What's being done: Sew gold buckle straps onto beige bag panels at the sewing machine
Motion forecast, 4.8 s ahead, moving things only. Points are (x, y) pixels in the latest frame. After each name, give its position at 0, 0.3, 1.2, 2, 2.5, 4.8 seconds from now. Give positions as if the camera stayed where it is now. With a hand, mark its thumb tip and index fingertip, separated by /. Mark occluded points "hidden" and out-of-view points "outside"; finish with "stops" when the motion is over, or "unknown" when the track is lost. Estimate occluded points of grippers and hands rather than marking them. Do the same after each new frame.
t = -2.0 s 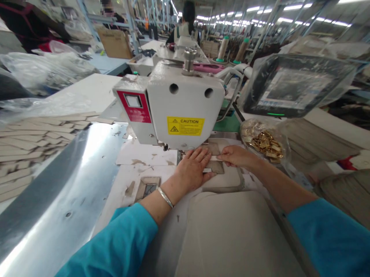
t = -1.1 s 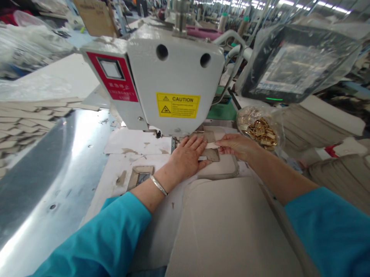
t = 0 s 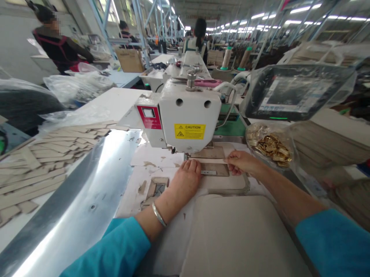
beige bag panel: (219, 180) (220, 179) (190, 179) (201, 175) (218, 176) hidden
beige bag panel: (238, 239) (238, 239) (238, 239) (238, 239) (238, 239) (224, 174)
beige strap: (209, 161) (211, 160) (184, 160) (196, 157) (209, 158) hidden
gold buckle: (228, 160) (228, 161) (201, 159) (211, 157) (228, 157) hidden
left hand: (200, 175)/(199, 166) (200, 173)/(199, 168) (172, 174)/(170, 168) (180, 169)/(182, 164) (199, 176)/(203, 173) (224, 218)/(218, 192)
right hand: (225, 161)/(228, 161) (228, 160)/(230, 163) (201, 160)/(204, 163) (211, 157)/(212, 159) (227, 157)/(229, 159) (240, 153)/(238, 156)

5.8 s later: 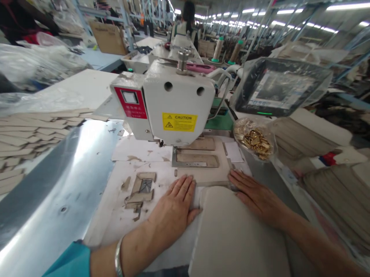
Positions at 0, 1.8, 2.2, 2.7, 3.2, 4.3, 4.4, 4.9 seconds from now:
gold buckle: hidden hidden hidden (246, 145) (236, 155) (220, 158) (223, 163) (218, 152)
left hand: (200, 210)/(195, 182) (160, 194)/(163, 191) (26, 185)/(44, 181) unknown

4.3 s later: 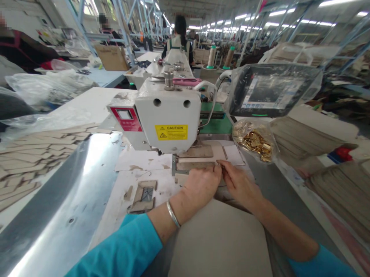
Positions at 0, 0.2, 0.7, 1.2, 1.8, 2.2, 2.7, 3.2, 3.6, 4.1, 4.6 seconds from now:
beige bag panel: (203, 163) (203, 163) (210, 175) (208, 178) (210, 177) (210, 177) (210, 177) (210, 178) stops
beige strap: hidden hidden (209, 160) (202, 160) (204, 159) (203, 160) (204, 159) (204, 159) (204, 160) (204, 160) (198, 160)
gold buckle: (219, 162) (222, 167) (218, 156) (212, 157) (216, 158) (216, 159) (217, 158) (218, 160) (218, 161) (217, 158) (216, 158)
left hand: (213, 173)/(215, 172) (215, 170)/(216, 166) (211, 179)/(205, 160) (206, 178)/(198, 160) (204, 179)/(198, 159) (205, 179)/(198, 159) (205, 179)/(198, 159) (204, 179)/(198, 159) (205, 178)/(198, 159) (204, 179)/(198, 160) (208, 178)/(199, 163)
right hand: (222, 174)/(216, 167) (222, 172)/(217, 171) (211, 159)/(215, 161) (207, 158)/(211, 161) (209, 160)/(219, 161) (212, 159)/(218, 161) (212, 157)/(217, 156) (213, 157)/(216, 156) (211, 159)/(217, 157) (212, 160)/(217, 160) (213, 159)/(217, 160)

